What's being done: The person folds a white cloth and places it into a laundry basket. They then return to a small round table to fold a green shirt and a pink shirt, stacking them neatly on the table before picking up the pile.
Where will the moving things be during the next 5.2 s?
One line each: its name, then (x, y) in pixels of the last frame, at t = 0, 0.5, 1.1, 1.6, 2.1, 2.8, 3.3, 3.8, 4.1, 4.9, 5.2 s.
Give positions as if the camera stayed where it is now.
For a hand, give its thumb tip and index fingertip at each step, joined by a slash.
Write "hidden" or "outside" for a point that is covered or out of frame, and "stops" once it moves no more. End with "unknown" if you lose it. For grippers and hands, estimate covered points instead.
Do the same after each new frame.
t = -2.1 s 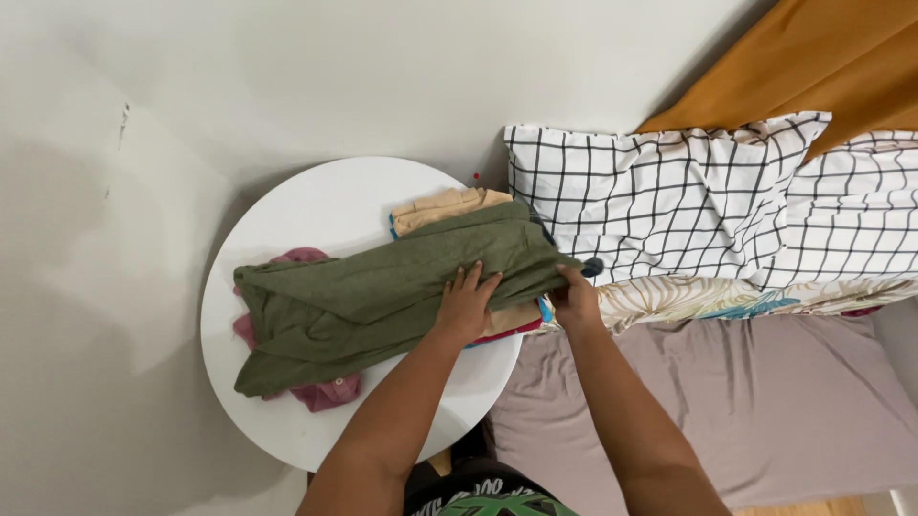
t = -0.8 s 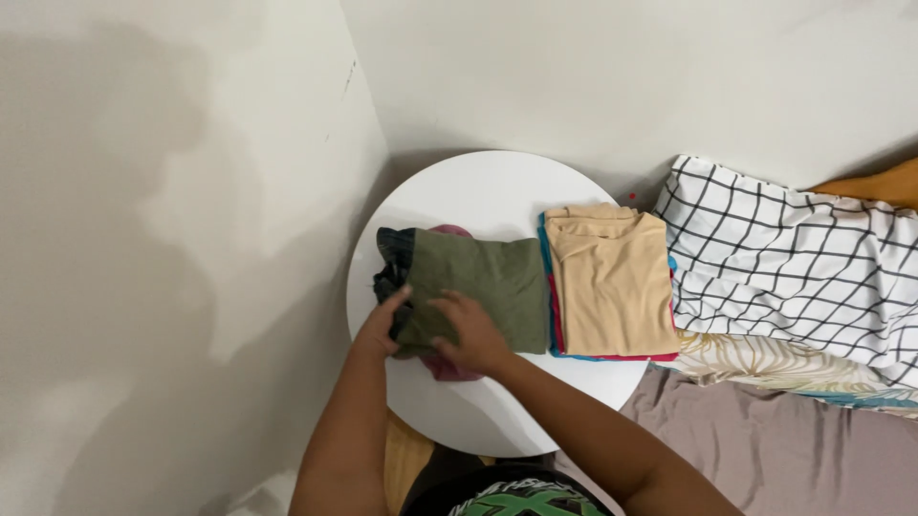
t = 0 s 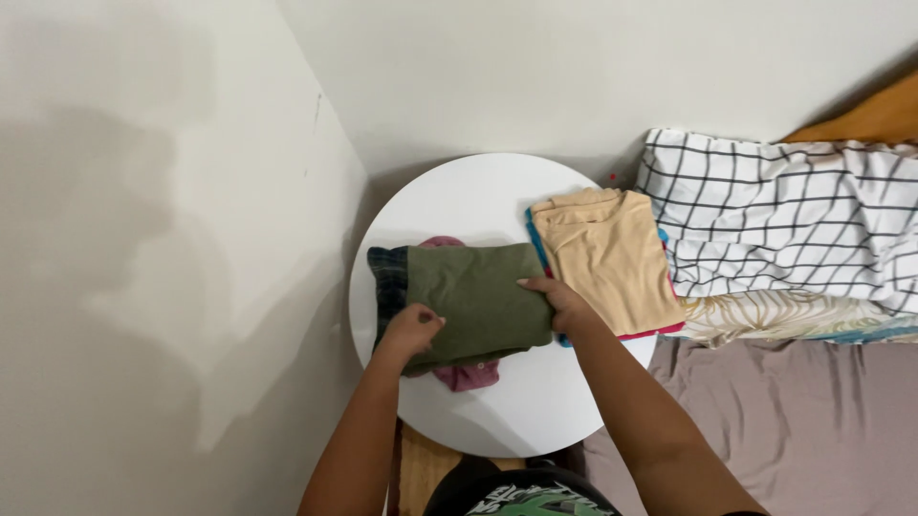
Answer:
olive green shirt: (466, 302) (521, 267) (608, 260) stops
pink buttoned shirt: (468, 374) (468, 374) (468, 374) (468, 374) (468, 374) (467, 339) (454, 287) (468, 311) (483, 301) (561, 267) (486, 272)
left hand: (440, 318)/(423, 311) (492, 252)/(505, 267) (523, 245)/(542, 253) (535, 264)/(529, 246) (437, 310)/(431, 299) (420, 303)/(438, 307) (397, 262)/(402, 244) (447, 255)/(459, 238) (461, 244)/(477, 231) (432, 251)/(425, 231) (356, 213)/(357, 170)
right hand: (519, 282)/(516, 281) (584, 325)/(547, 274) (621, 328)/(602, 310) (634, 329)/(611, 306) (575, 314)/(573, 291) (485, 324)/(462, 298) (527, 280)/(538, 288) (503, 295)/(515, 252) (522, 310)/(511, 294) (683, 215)/(710, 190) (611, 319)/(594, 291)

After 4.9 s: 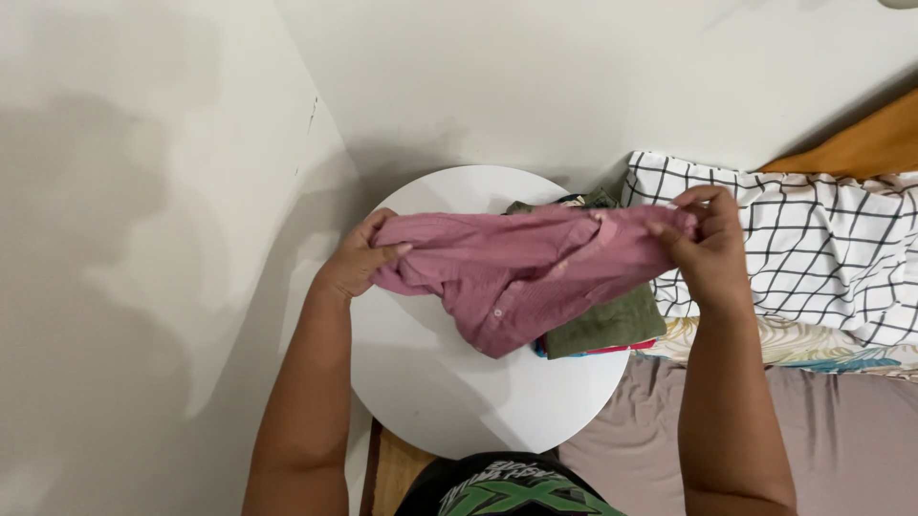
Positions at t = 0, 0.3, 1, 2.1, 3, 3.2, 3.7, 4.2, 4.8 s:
pink buttoned shirt: (524, 268) (447, 266) (510, 297) (547, 184) (523, 296) (518, 253) (515, 260) (515, 278) (512, 286)
left hand: (414, 251)/(409, 233) (338, 208)/(343, 168) (510, 313)/(516, 273) (219, 98)/(249, 91) (374, 339)/(384, 339) (365, 283)/(374, 281) (358, 304)/(365, 305) (386, 382)/(380, 375) (379, 331)/(374, 316)
right hand: (651, 230)/(676, 207) (581, 327)/(567, 299) (545, 258)/(530, 247) (874, 77)/(883, 58) (690, 323)/(678, 324) (689, 245)/(674, 245) (673, 242)/(666, 239) (668, 267)/(667, 263) (631, 234)/(637, 217)

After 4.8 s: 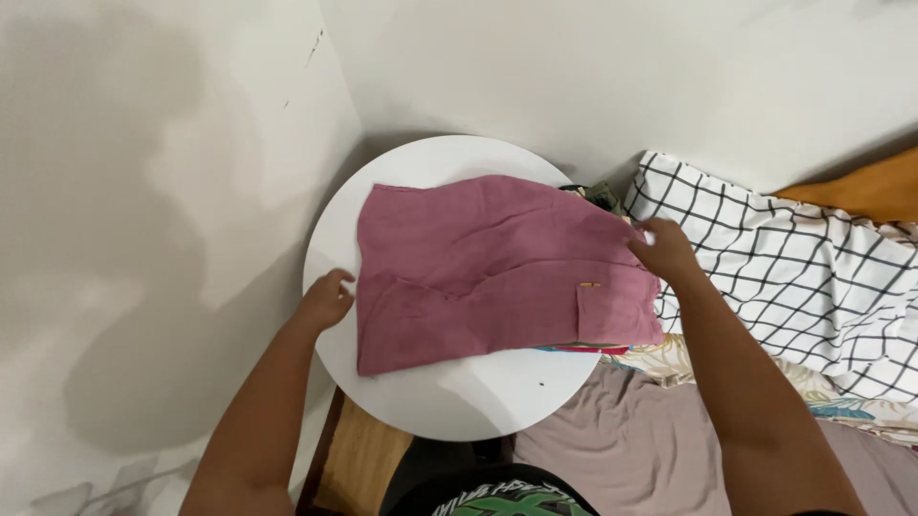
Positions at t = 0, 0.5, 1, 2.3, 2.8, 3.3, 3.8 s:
pink buttoned shirt: (495, 275) (486, 285) (481, 291) (517, 285) stops
left hand: (350, 297)/(348, 280) (395, 226)/(398, 206) (433, 221)/(440, 185) (385, 256)/(386, 253) (369, 292)/(374, 287) (482, 339)/(474, 280) (539, 352)/(548, 299)
right hand: (626, 244)/(636, 228) (512, 197)/(525, 171) (484, 215)/(474, 198) (666, 263)/(675, 245) (690, 284)/(687, 276) (650, 298)/(640, 313) (659, 298)/(652, 304)

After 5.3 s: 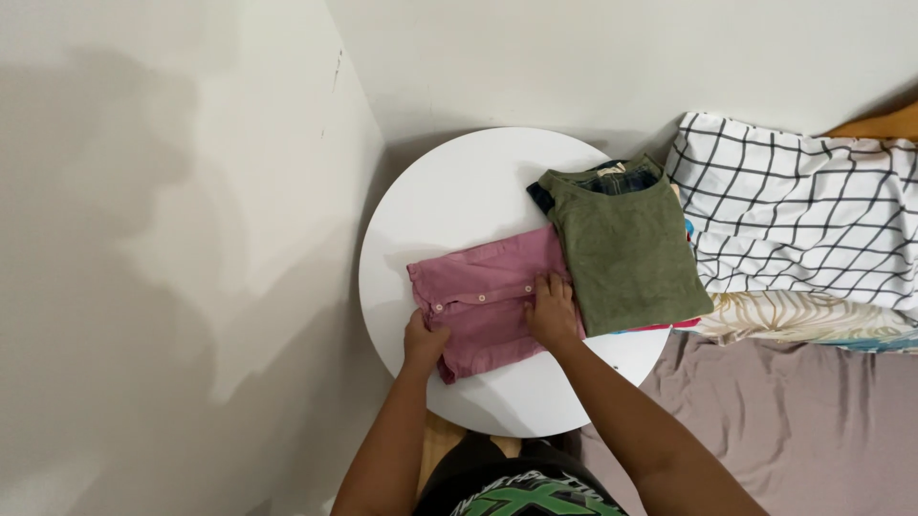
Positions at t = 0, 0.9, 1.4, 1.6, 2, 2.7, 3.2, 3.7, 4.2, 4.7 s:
pink buttoned shirt: (491, 302) (442, 330) (504, 290) (589, 214) (634, 167) (608, 241) (611, 251) (620, 249) (620, 249) (611, 252)
stack of folded beige, red and blue clothes: (667, 324) (667, 324) (667, 324) (667, 324) (667, 324) (667, 324) (667, 324) (667, 324) (667, 324) (717, 235)
left hand: (447, 328)/(430, 309) (398, 332)/(395, 307) (463, 270)/(475, 235) (510, 214)/(512, 162) (573, 152)/(567, 128) (574, 233)/(565, 213) (562, 286)/(540, 270) (527, 323)/(518, 309) (552, 307)/(528, 293) (584, 257)/(536, 259)
right hand: (528, 304)/(540, 274) (506, 338)/(529, 309) (603, 311)/(566, 299) (698, 203)/(686, 198) (697, 258)/(697, 248) (700, 282)/(696, 269) (691, 366)/(696, 325) (530, 402)/(519, 362) (698, 357)/(732, 359) (649, 263)/(668, 260)

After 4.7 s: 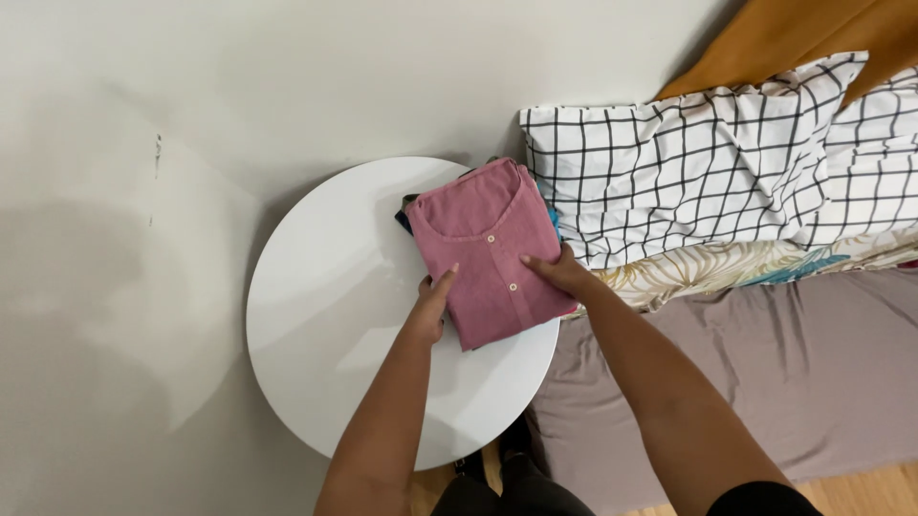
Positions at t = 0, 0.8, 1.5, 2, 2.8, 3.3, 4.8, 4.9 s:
pink buttoned shirt: (492, 254) (494, 287) (566, 375) (668, 486) outside outside outside outside
stack of folded beige, red and blue clothes: (552, 218) (567, 274) (625, 353) (666, 410) outside outside outside outside
left hand: (457, 267)/(428, 277) (475, 294)/(444, 294) (558, 375)/(547, 350) (655, 469)/(644, 421) outside outside outside outside
right hand: (527, 256)/(557, 246) (528, 315)/(558, 311) (593, 418)/(591, 411) outside outside outside outside outside

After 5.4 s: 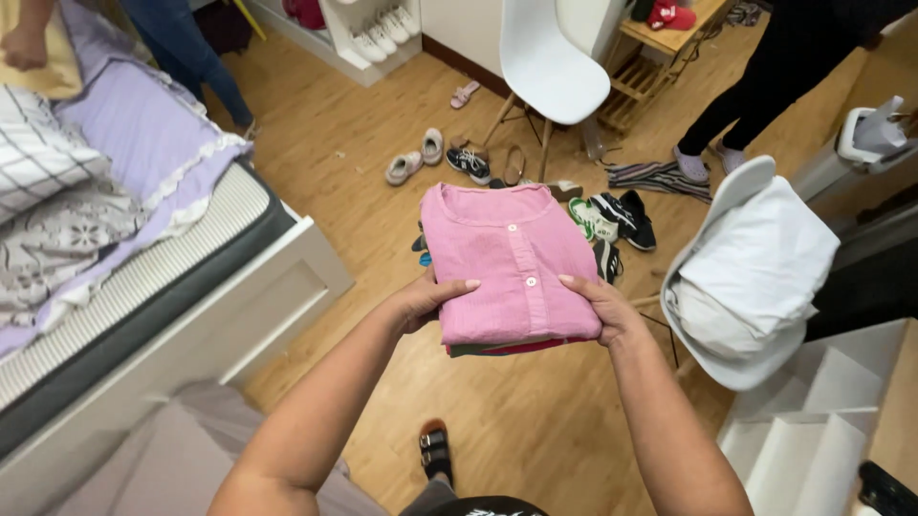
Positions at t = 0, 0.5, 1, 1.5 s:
olive green shirt: (476, 348) (453, 224) (458, 60) outside
pink buttoned shirt: (512, 265) (506, 150) outside outside
stack of folded beige, red and blue clothes: (528, 345) (511, 224) (510, 55) outside
left hand: (477, 283)/(472, 260) (465, 159)/(470, 153) outside outside
right hand: (565, 277)/(555, 265) (553, 158)/(553, 153) outside outside

